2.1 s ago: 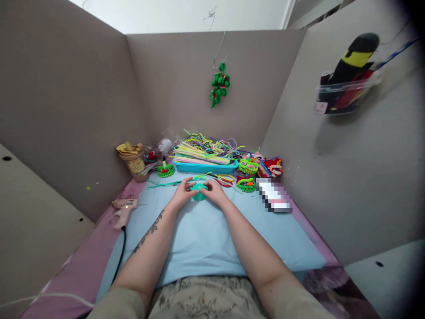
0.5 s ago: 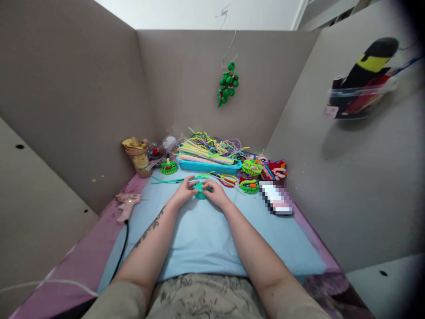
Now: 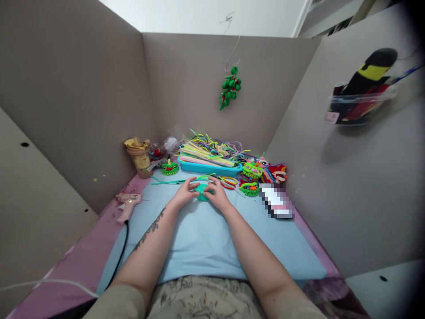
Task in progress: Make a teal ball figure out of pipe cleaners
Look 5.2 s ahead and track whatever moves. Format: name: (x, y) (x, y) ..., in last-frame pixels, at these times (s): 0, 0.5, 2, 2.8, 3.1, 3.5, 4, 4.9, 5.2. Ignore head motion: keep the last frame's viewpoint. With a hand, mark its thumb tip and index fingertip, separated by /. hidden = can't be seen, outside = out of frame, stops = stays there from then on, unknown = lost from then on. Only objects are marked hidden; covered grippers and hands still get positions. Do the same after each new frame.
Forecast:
left hand: (200, 194)/(197, 179) (200, 192)/(195, 179) (192, 181)/(186, 180) (203, 189)/(204, 188) (204, 189)/(205, 188) (197, 181)/(197, 182) (199, 183)/(197, 185) (205, 187)/(205, 188) (200, 183)/(200, 182)
right hand: (205, 193)/(205, 192) (205, 191)/(204, 190) (208, 188)/(208, 185) (206, 185)/(207, 188) (206, 184)/(208, 188) (214, 180)/(216, 184) (213, 184)/(211, 183) (208, 186)/(209, 190) (213, 184)/(213, 186)

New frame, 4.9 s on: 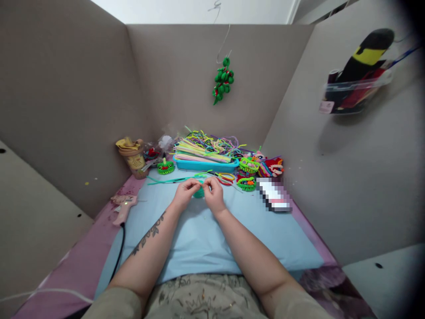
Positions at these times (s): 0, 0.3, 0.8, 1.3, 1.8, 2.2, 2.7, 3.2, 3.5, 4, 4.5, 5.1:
left hand: (201, 186)/(201, 187) (196, 182)/(196, 180) (189, 178)/(185, 180) (197, 190)/(195, 178) (196, 194)/(196, 177) (198, 188)/(188, 175) (199, 189)/(187, 174) (195, 193)/(191, 171) (182, 184)/(177, 172) (183, 184)/(179, 176) stops
right hand: (204, 184)/(205, 188) (209, 181)/(209, 184) (218, 179)/(217, 177) (204, 192)/(199, 187) (205, 192)/(200, 190) (205, 192)/(199, 189) (205, 191)/(200, 184) (206, 192)/(198, 190) stops

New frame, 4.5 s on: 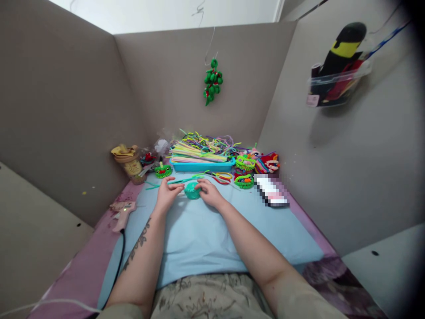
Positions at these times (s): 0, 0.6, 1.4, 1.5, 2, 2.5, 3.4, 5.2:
left hand: (184, 186)/(175, 180) (181, 185)/(176, 181) (193, 190)/(181, 175) (194, 190)/(180, 175) (194, 191)/(180, 175) (194, 191)/(181, 175) stops
right hand: (203, 193)/(194, 189) (203, 194)/(194, 189) (203, 194)/(194, 190) (202, 193)/(194, 190) (195, 192)/(194, 190) (196, 189)/(195, 191) (196, 188)/(194, 190) (102, 225)/(121, 207)

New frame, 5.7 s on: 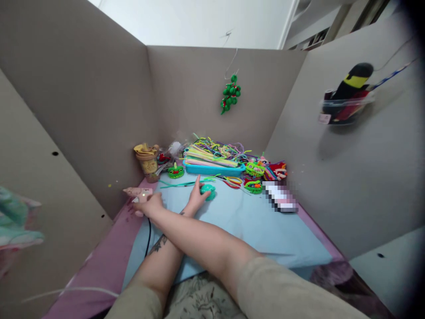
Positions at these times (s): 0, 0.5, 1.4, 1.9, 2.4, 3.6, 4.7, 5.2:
teal pipe cleaner ball figure: (208, 191) (209, 192) (210, 192) (213, 194) (215, 194) (212, 193) (201, 185) (201, 186)
pink hot glue gun: (139, 197) (233, 166) (228, 195) (229, 193) (226, 190) (230, 186) hidden (220, 192)
right hand: (135, 206)/(145, 195) (223, 172)/(227, 171) (225, 204)/(224, 201) (225, 203)/(223, 199) (220, 195)/(218, 187) (223, 189)/(222, 187) unknown

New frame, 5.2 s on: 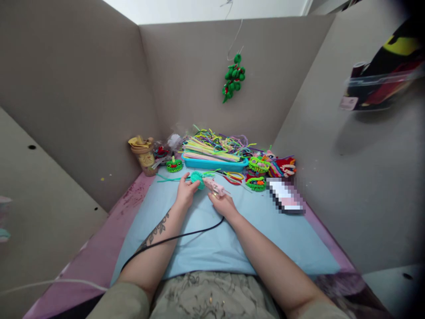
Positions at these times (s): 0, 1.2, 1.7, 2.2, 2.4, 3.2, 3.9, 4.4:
pink hot glue gun: (216, 189) (221, 185) (135, 204) stops
left hand: (200, 181)/(190, 173) (193, 177)/(184, 171) (189, 178)/(186, 176) unknown
right hand: (209, 195)/(208, 183) (212, 191)/(210, 180) (117, 200)/(131, 200) (183, 191)/(187, 191) (203, 187)/(209, 186) (211, 187)/(215, 186) (209, 186)/(208, 183) (209, 185)/(206, 183)

